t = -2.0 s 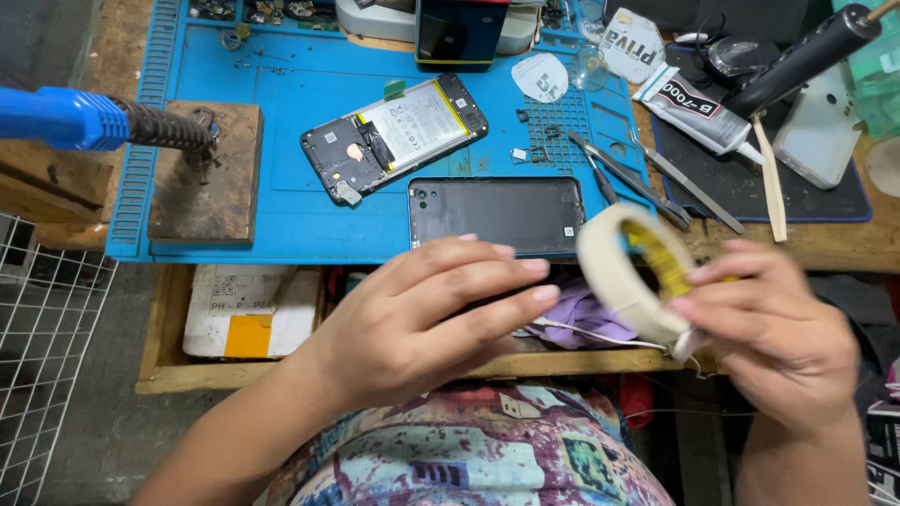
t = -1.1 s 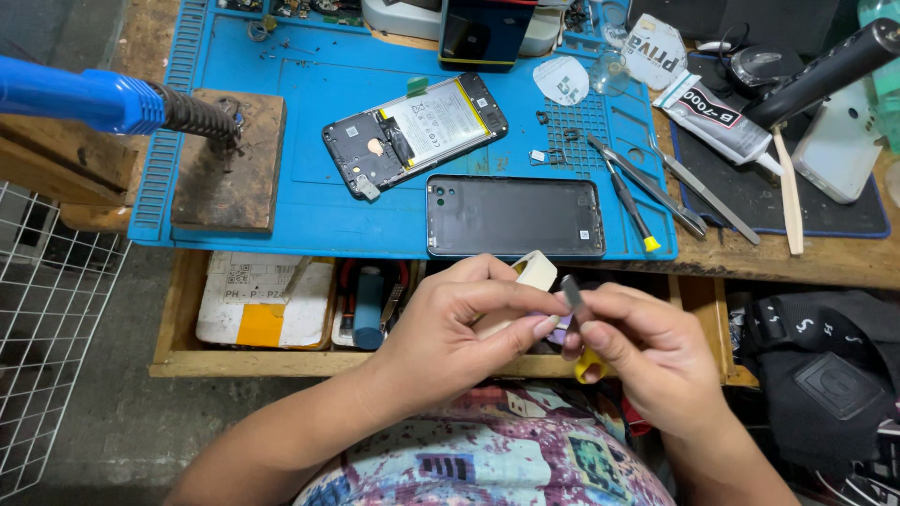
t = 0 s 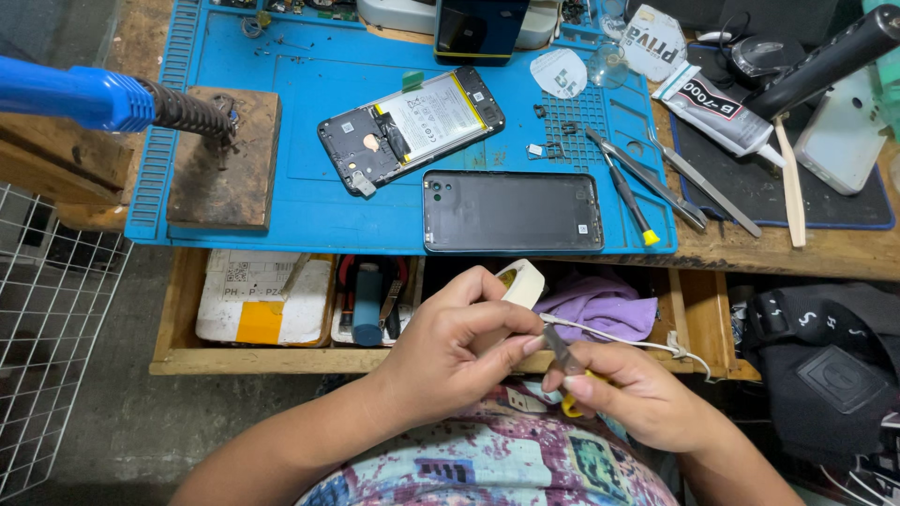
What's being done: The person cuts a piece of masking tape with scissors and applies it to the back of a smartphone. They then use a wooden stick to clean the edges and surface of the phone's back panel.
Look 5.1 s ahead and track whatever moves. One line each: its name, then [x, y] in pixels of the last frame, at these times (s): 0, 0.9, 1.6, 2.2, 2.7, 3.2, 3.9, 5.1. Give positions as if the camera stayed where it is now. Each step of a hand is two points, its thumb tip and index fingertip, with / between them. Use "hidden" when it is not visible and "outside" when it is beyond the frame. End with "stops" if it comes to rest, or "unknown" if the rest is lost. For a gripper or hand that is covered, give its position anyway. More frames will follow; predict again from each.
roll of cream masking tape: [512, 292] [508, 296] [507, 289] [517, 301] [558, 330] [537, 320] [524, 330] [509, 339]
yellow-handled scissors: [568, 371] [561, 354] [559, 371] [646, 318] [606, 330] [599, 304] [590, 309] [620, 331]
left hand: [528, 346]/[533, 334] [531, 331]/[536, 317] [518, 318]/[523, 324] [506, 315]/[513, 337] [490, 338]/[501, 317] [468, 353]/[490, 321] [470, 352]/[467, 337] [523, 401]/[531, 287]
right hand: [570, 384]/[549, 389] [586, 349]/[536, 374] [597, 381]/[541, 394] [590, 352]/[607, 317] [567, 314]/[589, 298] [564, 296]/[579, 277] [551, 303]/[565, 284] [550, 323]/[573, 310]

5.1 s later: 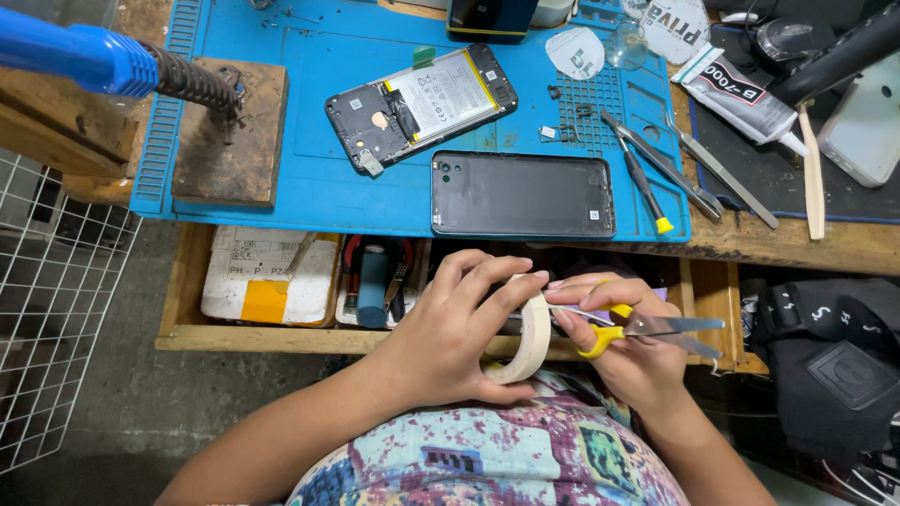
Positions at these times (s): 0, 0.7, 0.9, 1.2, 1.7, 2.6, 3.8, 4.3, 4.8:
roll of cream masking tape: [517, 332] [517, 329] [520, 332] [523, 335] [527, 340] [523, 341] [505, 356] [505, 365] [503, 367]
yellow-handled scissors: [633, 326] [599, 338] [600, 336] [614, 330] [621, 285] [599, 259] [622, 329] [591, 343] [587, 343]
left hand: [530, 395]/[542, 278] [528, 388]/[537, 273] [531, 395]/[537, 279] [544, 397]/[533, 275] [547, 404]/[540, 279] [545, 410]/[529, 273] [523, 361]/[509, 294] [519, 327]/[510, 320] [517, 331]/[518, 323]
right hand: [560, 316]/[584, 304] [552, 316]/[572, 301] [550, 320]/[574, 302] [565, 315]/[583, 292] [559, 312]/[583, 287] [559, 295]/[565, 260] [591, 374]/[593, 257] [614, 397]/[599, 335] [607, 403]/[572, 328]

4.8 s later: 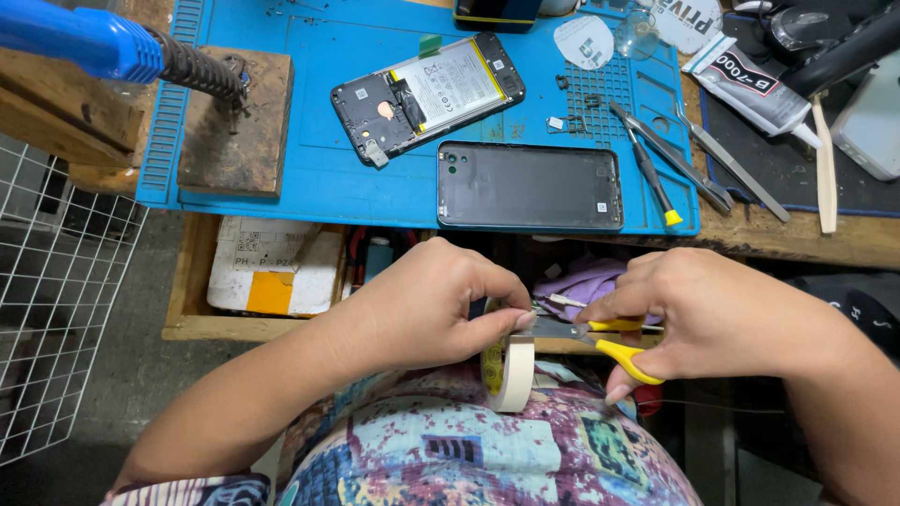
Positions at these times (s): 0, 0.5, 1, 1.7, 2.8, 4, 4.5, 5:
roll of cream masking tape: [508, 361] [508, 363] [509, 365] [510, 369] [528, 357] [533, 284] [509, 272] [509, 272]
yellow-handled scissors: [593, 339] [588, 336] [591, 337] [587, 329] outside [872, 173] stops
small piece of masking tape: hidden hidden hidden [522, 316] [545, 248] hidden hidden [544, 144]
curved metal tweezers: [734, 169] [734, 169] [734, 169] [734, 169] [734, 169] [734, 169] [734, 169] [719, 156]
left hand: [523, 325]/[524, 317] [518, 327]/[522, 318] [518, 327]/[523, 321] [526, 313]/[520, 306] [516, 440]/[539, 245] [528, 321]/[582, 232] [582, 381]/[639, 318] [508, 200]/[529, 149]
right hand: [614, 400]/[579, 323] [621, 394]/[582, 327] [626, 380]/[588, 331] [609, 397]/[576, 321] [841, 229]/outside [867, 198]/outside [805, 201]/[813, 186] [726, 171]/[736, 148]

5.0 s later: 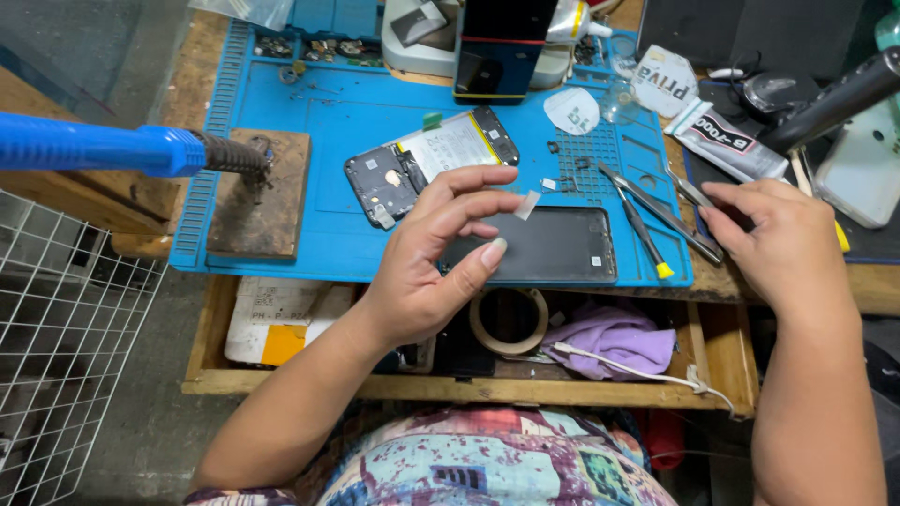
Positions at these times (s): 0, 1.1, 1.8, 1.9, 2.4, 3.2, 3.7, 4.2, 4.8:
small piece of masking tape: [527, 205] [498, 230] [502, 236] [503, 237] [515, 240] [519, 217] [513, 217] [516, 212] [517, 211]
curved metal tweezers: [699, 198] [571, 235] [561, 235] [561, 236] [572, 240] [571, 223] stops
left hand: [499, 254]/[515, 209] [495, 244]/[486, 228] [501, 248]/[490, 234] [501, 248]/[490, 234] [468, 252]/[487, 180] [490, 205]/[501, 202] stops
right hand: [707, 212]/[715, 191] [579, 244]/[596, 236] [573, 243]/[588, 234] [574, 243]/[589, 234] [597, 243]/[593, 229] [582, 235]/[586, 224] [574, 233]/[578, 224] [577, 230]/[581, 224] [580, 229]/[585, 223]

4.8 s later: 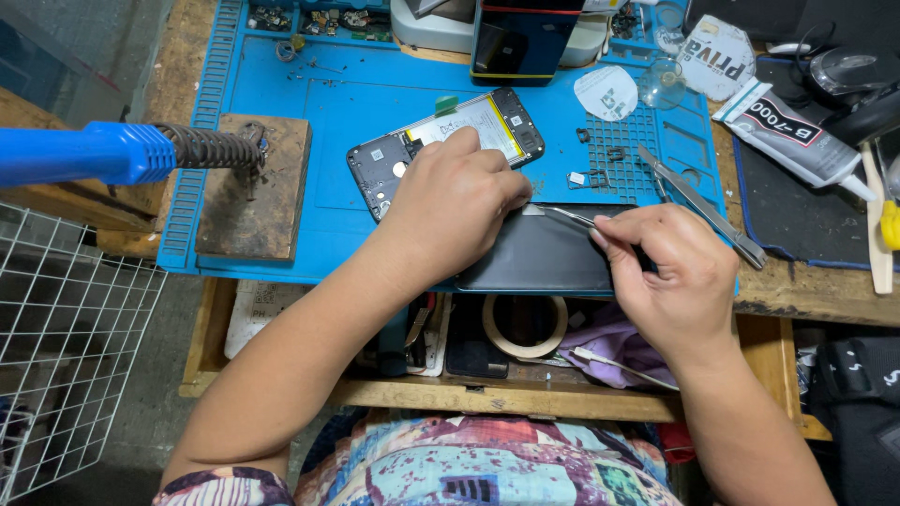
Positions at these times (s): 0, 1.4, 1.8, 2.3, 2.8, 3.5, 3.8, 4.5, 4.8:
left hand: [509, 203]/[519, 197] [525, 209]/[518, 197] [526, 209]/[519, 198] [518, 201]/[522, 199] [507, 201]/[520, 202] [507, 202]/[520, 201] [526, 209]/[521, 200] stops

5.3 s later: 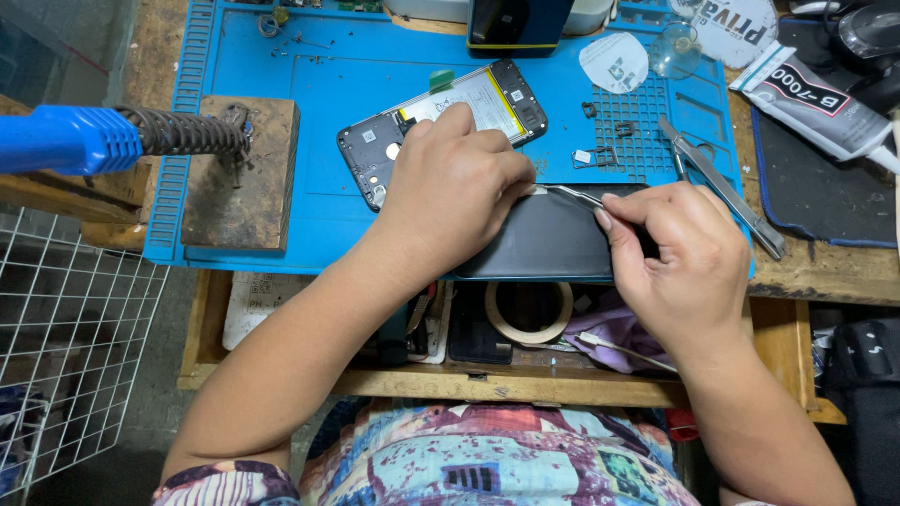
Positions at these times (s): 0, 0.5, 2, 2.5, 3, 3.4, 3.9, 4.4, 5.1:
curved metal tweezers: [595, 202] [594, 200] [577, 177] [575, 189] [564, 197] [570, 196] stops
left hand: [526, 187]/[522, 181] [524, 188]/[520, 182] [497, 182]/[514, 181] stops
right hand: [605, 213]/[615, 214] [604, 215]/[612, 208] [590, 180]/[578, 166] [588, 200]/[582, 188] [582, 216]/[565, 201] [584, 209]/[575, 196] [587, 206]/[569, 188] [595, 206]/[577, 189] [596, 212]/[572, 188]

